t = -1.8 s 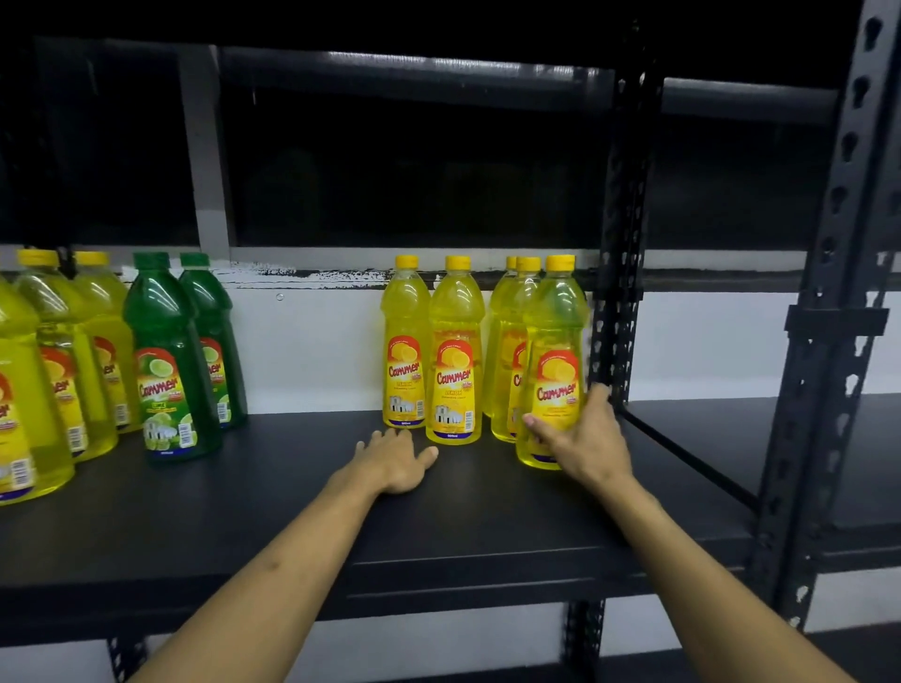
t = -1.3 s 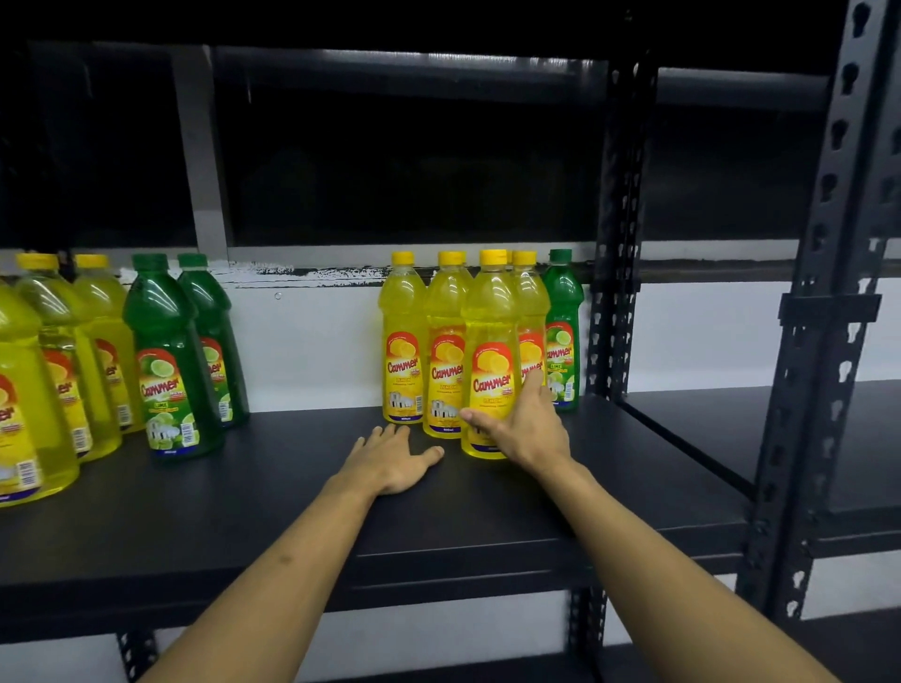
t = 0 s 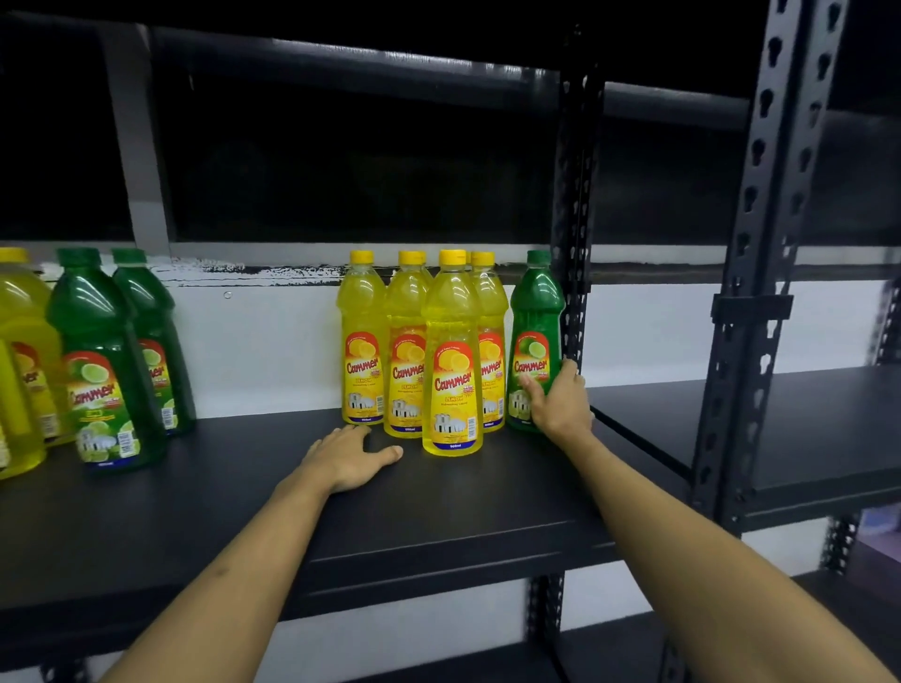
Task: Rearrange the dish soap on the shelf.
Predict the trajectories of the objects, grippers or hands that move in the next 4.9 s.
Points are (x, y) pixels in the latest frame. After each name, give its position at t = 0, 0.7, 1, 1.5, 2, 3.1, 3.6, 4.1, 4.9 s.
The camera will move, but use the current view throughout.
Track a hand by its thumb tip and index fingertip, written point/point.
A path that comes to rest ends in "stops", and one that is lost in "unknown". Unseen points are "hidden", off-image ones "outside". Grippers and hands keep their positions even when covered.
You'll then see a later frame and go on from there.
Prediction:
green dish soap bottle: (535, 342) (493, 370) (413, 376) (264, 384) (82, 387) (50, 381) stops
left hand: (402, 445)/(369, 425) (411, 478)/(393, 434) (419, 482)/(390, 416) (279, 493)/(261, 449) (103, 500)/(78, 472) (69, 487)/(27, 473) (66, 488)/(18, 483) (59, 489)/(11, 488) (95, 515)/(48, 520)
right hand: (520, 375)/(557, 372) (475, 417)/(519, 401) (396, 430)/(443, 408) (243, 439)/(282, 407) (55, 447)/(114, 413) (0, 438)/(99, 405) outside/(98, 413) (36, 478)/(105, 437) (408, 441)/(421, 456)

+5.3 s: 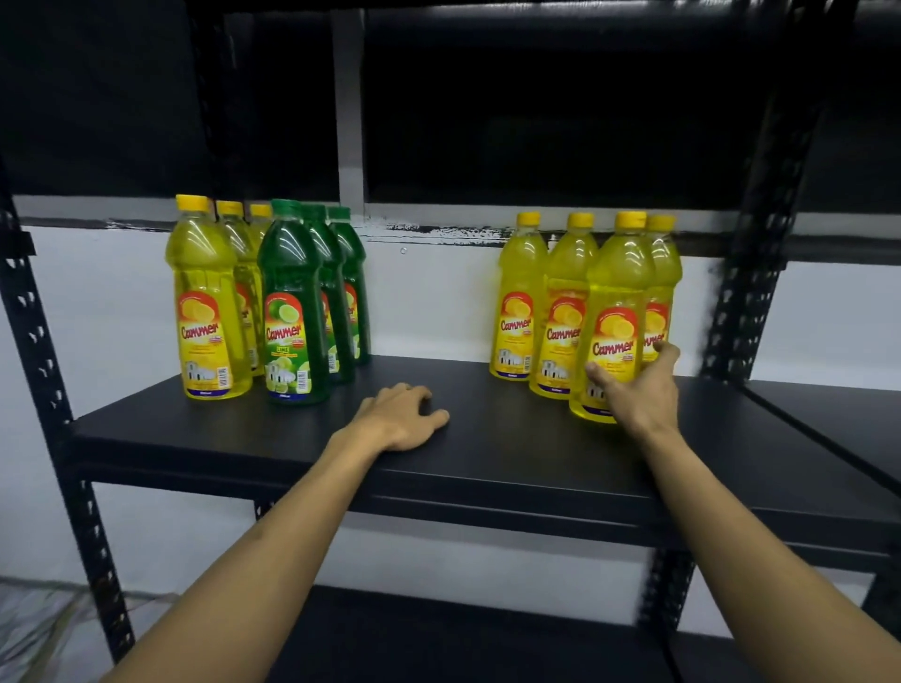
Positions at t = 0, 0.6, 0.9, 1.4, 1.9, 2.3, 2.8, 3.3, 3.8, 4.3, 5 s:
yellow dish soap bottle: (615, 320) (526, 324) (459, 313) (414, 293) (413, 292) (416, 292) (414, 291) (398, 287) stops
yellow dish soap bottle: (566, 307) (566, 307) (566, 307) (566, 307) (566, 307) (566, 307) (566, 307) (566, 307) (566, 304) (527, 312) (432, 310)
left hand: (448, 409)/(430, 395) (444, 412)/(412, 393) (446, 413)/(401, 389) (445, 409)/(404, 385) (446, 409)/(405, 389) (447, 408)/(405, 389) (447, 408)/(405, 389) (447, 410)/(404, 390) (442, 409)/(407, 395) (438, 408)/(412, 396) (439, 408)/(410, 383)
right hand: (586, 364)/(645, 347) (505, 374)/(542, 344) (442, 356)/(477, 337) (409, 334)/(439, 319) (403, 323)/(437, 316) (410, 327)/(444, 319) (413, 328)/(443, 319) (430, 319)/(456, 288) (528, 330)/(599, 310) (488, 330)/(548, 320) (402, 346)/(433, 325)

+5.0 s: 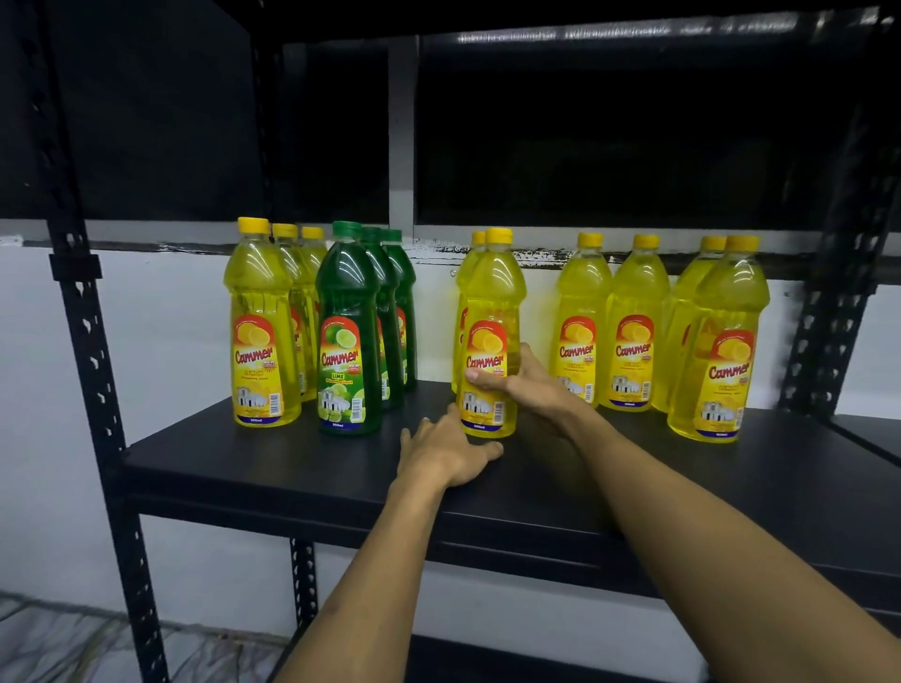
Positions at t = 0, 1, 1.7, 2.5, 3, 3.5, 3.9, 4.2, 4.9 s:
yellow dish soap bottle: (491, 335) (474, 327) (475, 327) (486, 323) stops
yellow dish soap bottle: (580, 323) (580, 323) (580, 323) (580, 323) (580, 325) (584, 336) (551, 351) (492, 352) (459, 341)
left hand: (503, 442)/(467, 413) (502, 440)/(460, 411) (501, 440)/(461, 411) (501, 440)/(460, 413) (499, 439)/(463, 421) (498, 438)/(467, 418) (523, 449)/(482, 403) (500, 434)/(472, 398) (459, 408)/(447, 390)
right hand: (462, 374)/(490, 351) (446, 360)/(474, 349) (450, 357)/(464, 347) (553, 300)/(586, 301) (552, 353)/(607, 338) (558, 365)/(615, 349) (521, 386)/(573, 365) (484, 368)/(514, 352) (442, 364)/(463, 352)

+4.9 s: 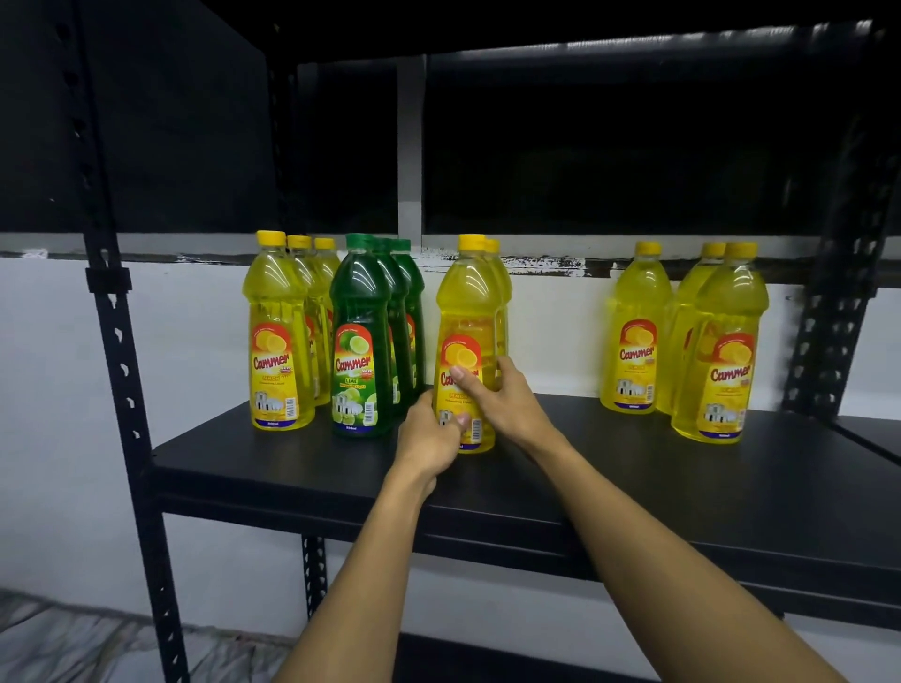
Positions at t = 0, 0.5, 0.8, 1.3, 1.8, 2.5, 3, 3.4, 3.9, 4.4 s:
yellow dish soap bottle: (724, 345) (724, 345) (724, 345) (724, 345) (724, 347) (617, 344) (566, 325) stops
left hand: (468, 411)/(456, 394) (471, 412)/(454, 394) (473, 413)/(458, 394) (472, 418)/(457, 398) (474, 409)/(471, 404) (581, 445)/(558, 421) stops
right hand: (451, 368)/(471, 357) (456, 371)/(469, 358) (465, 387)/(474, 381) (687, 380)/(718, 371) (690, 383)/(762, 374) (591, 391)/(615, 363) (544, 367)/(573, 353) (540, 360)/(572, 355) (542, 364)/(578, 349) (612, 322)/(679, 294)

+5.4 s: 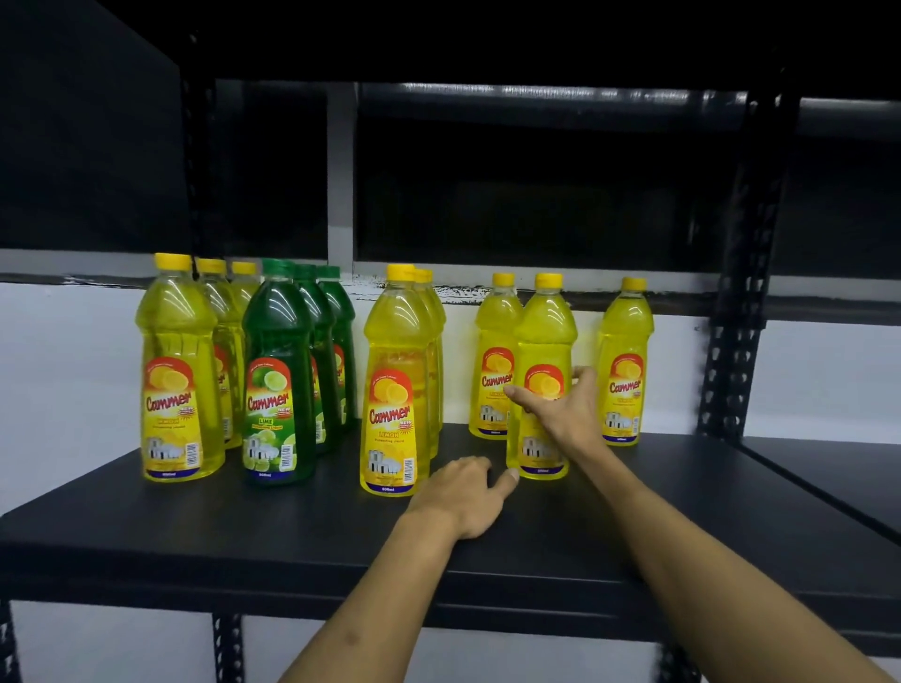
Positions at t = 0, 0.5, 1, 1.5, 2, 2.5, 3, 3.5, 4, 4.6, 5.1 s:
yellow dish soap bottle: (543, 379) (521, 376) (504, 370) (502, 369) (500, 370) (500, 370) (499, 370) (502, 368) stops
left hand: (517, 469)/(491, 470) (517, 469)/(495, 472) (512, 470)/(494, 463) (510, 478)/(489, 458) (511, 481)/(483, 444) stops
right hand: (501, 385)/(561, 370) (502, 399)/(505, 381) (485, 393)/(494, 376) (482, 390)/(498, 381) (486, 379)/(496, 380) (490, 380)/(499, 378) (491, 381)/(500, 378) (493, 380)/(500, 379) (554, 349)/(547, 370) (507, 384)/(504, 384) (585, 393)/(639, 396)

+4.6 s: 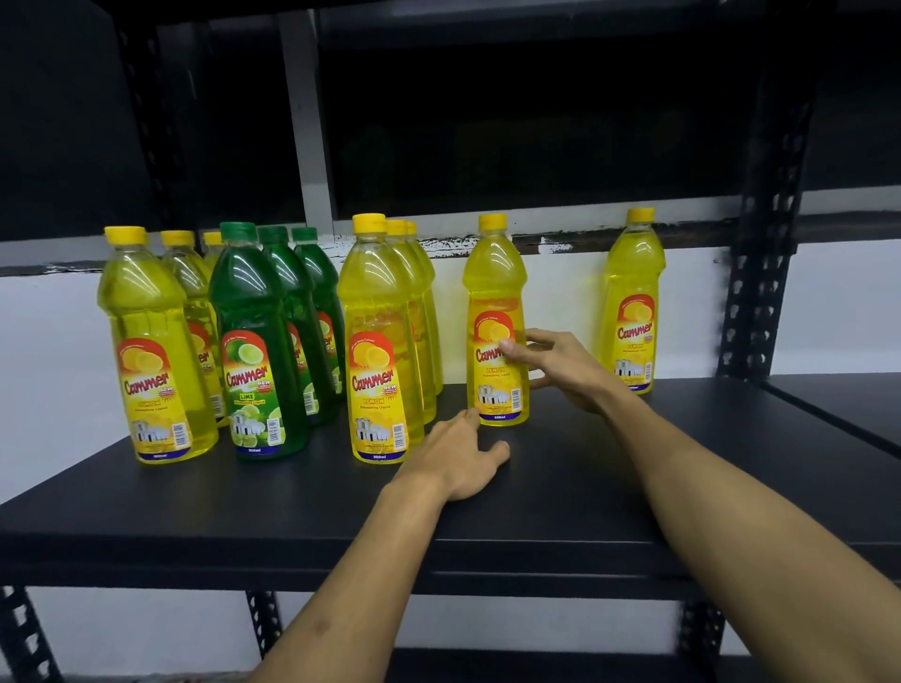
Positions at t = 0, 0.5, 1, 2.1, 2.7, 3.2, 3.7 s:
yellow dish soap bottle: (632, 304) (633, 305) (612, 313) (508, 342) (499, 339) stops
right hand: (500, 338)/(500, 338) (591, 342)/(651, 340) (570, 357)/(640, 339) (484, 391)/(513, 371) (478, 387)/(496, 367) (476, 387)/(502, 369) (479, 398)/(506, 377)

